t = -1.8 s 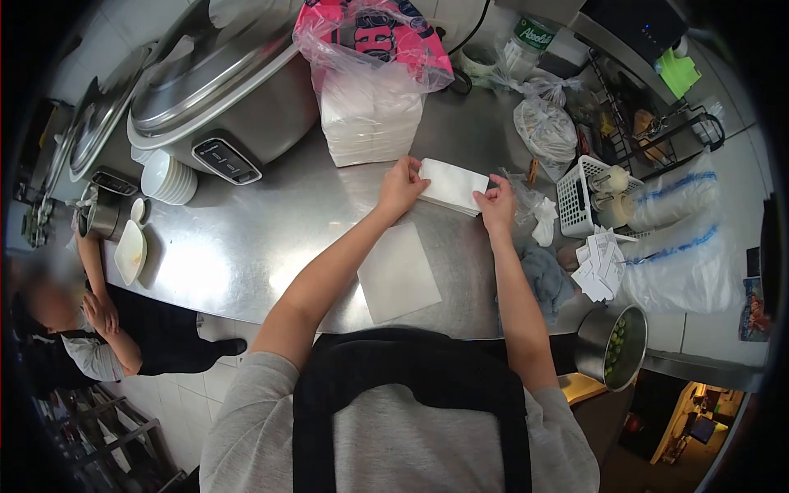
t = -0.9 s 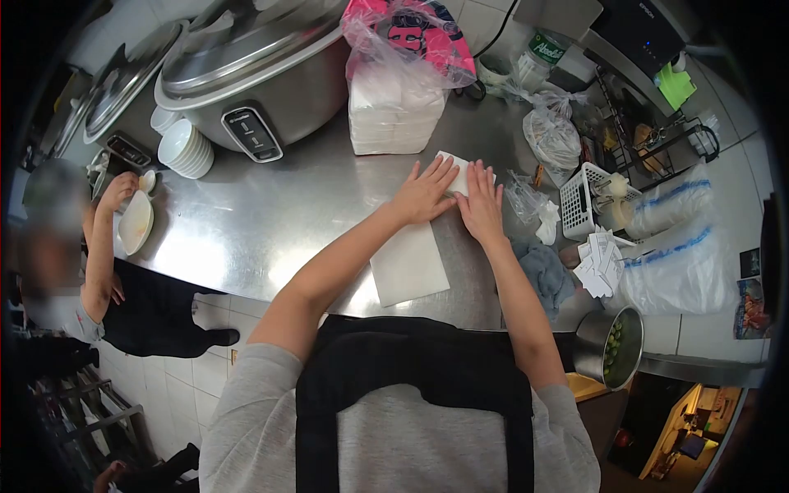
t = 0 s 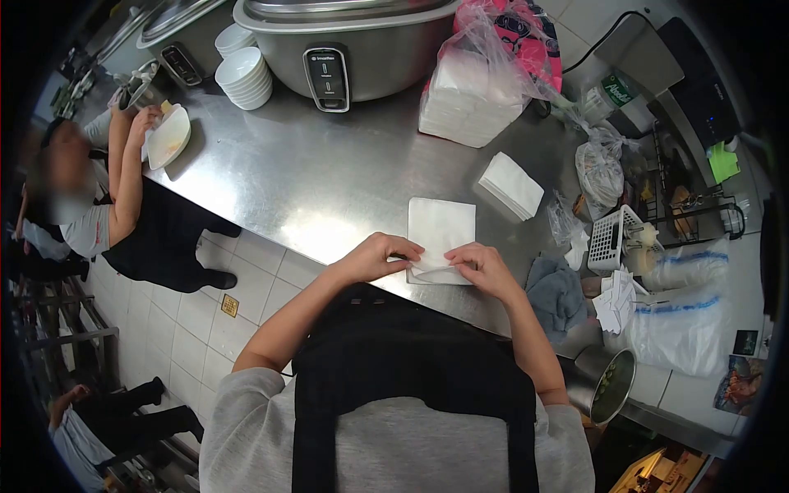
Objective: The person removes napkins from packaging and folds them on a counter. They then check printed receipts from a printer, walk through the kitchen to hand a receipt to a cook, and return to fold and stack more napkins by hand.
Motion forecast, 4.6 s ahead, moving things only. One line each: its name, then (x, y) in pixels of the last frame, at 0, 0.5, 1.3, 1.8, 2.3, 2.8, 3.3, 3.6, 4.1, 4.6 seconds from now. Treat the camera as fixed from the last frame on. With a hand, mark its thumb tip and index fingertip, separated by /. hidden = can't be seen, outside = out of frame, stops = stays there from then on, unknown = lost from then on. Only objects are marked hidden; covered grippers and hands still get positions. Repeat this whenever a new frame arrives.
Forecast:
white paper napkin: (441, 238) (442, 227) (441, 223) (446, 223) (444, 222) (440, 223) (452, 232) (516, 191) stops
left hand: (408, 264)/(417, 255) (412, 232)/(415, 225) (417, 230)/(413, 189) (427, 223)/(437, 188) (457, 235)/(462, 197) (406, 265)/(413, 234) (448, 225)/(453, 209) (504, 178)/(502, 164) (499, 169)/(495, 152) (516, 178)/(524, 160)
right hand: (458, 264)/(454, 260) (459, 237)/(462, 229) (458, 207)/(468, 205) (459, 207)/(473, 214) (452, 254)/(457, 233) (469, 242)/(466, 225) (483, 238)/(488, 219) (535, 197)/(547, 187) (530, 194)/(548, 185) (519, 180)/(531, 167)

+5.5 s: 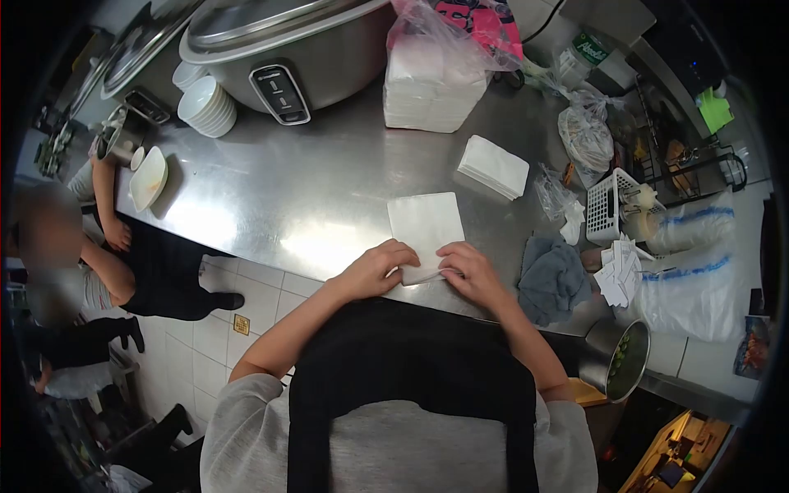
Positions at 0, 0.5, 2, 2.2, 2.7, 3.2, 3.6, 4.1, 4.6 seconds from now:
white paper napkin: (427, 234) (426, 234) (427, 218) (428, 218) (424, 217) (419, 216) (462, 200) (503, 161) (497, 164)
left hand: (399, 267)/(415, 261) (402, 259)/(409, 253) (427, 218)/(431, 190) (435, 223)/(432, 189) (420, 271)/(431, 227) (377, 225)/(412, 235) (438, 190)/(451, 187) (481, 152)/(476, 148) (474, 148)/(466, 129)
right hand: (445, 270)/(443, 262) (444, 259)/(440, 252) (442, 201)/(450, 199) (447, 217)/(449, 203) (455, 247)/(451, 225) (450, 237)/(447, 226) (486, 223)/(499, 198) (519, 171)/(535, 156) (520, 169)/(535, 159)

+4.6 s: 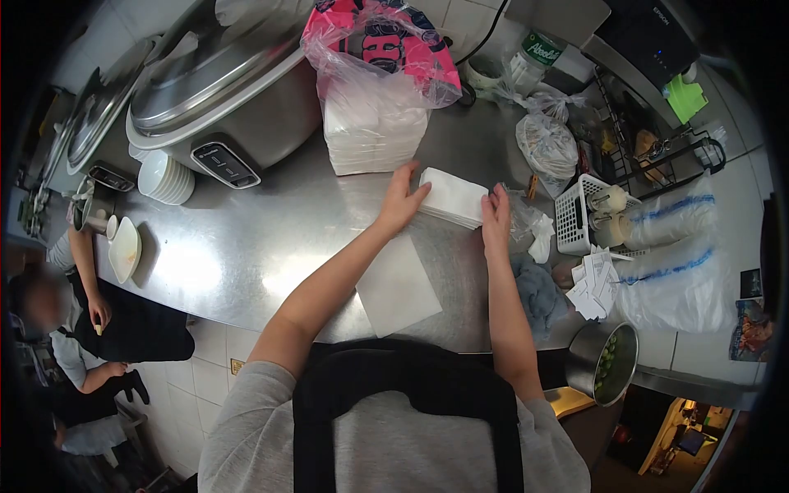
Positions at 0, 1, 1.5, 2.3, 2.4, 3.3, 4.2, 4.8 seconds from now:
white paper napkin: (398, 287) (398, 287) (394, 279) (392, 276) (392, 275) (387, 265) stops
left hand: (426, 184)/(416, 164) (441, 206)/(446, 173) (354, 311)/(372, 299) (368, 320)/(374, 305) (370, 314)/(373, 301) (357, 284)/(340, 247) (398, 289)/(390, 246) (389, 304)/(388, 261)
right hand: (478, 196)/(493, 181) (449, 191)/(460, 165) (400, 327)/(398, 319) (395, 314)/(397, 310) (393, 313)/(395, 307) (399, 250)/(410, 246) (399, 306)/(399, 269) (406, 285)/(398, 267)

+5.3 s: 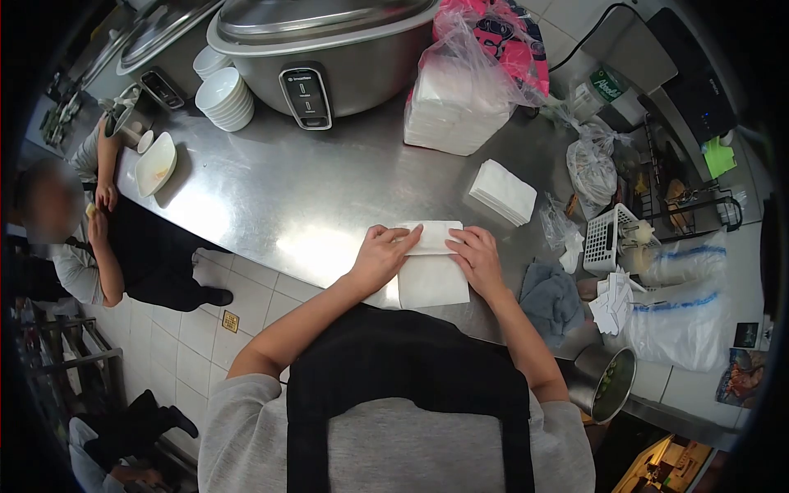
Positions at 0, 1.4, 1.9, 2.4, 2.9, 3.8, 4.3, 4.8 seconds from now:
white paper napkin: (430, 238) (481, 237) (515, 202) (515, 187) (519, 188) (503, 189) stops
white paper napkin: (433, 280) (423, 242) (426, 268) (426, 268) (426, 268) (426, 268) (423, 259) (423, 252)
left hand: (407, 252)/(420, 222) (467, 284)/(475, 275) (491, 206)/(490, 205) (488, 175)/(484, 170) (509, 170)/(505, 146) (483, 199)/(492, 167) (385, 287)/(400, 274) (397, 269)/(402, 258)
right hand: (451, 254)/(451, 240) (491, 235)/(495, 226) (534, 207)/(540, 199) (522, 201)/(534, 195) (535, 184)/(543, 183) (501, 198)/(509, 177) (438, 289)/(439, 285) (446, 268)/(444, 260)

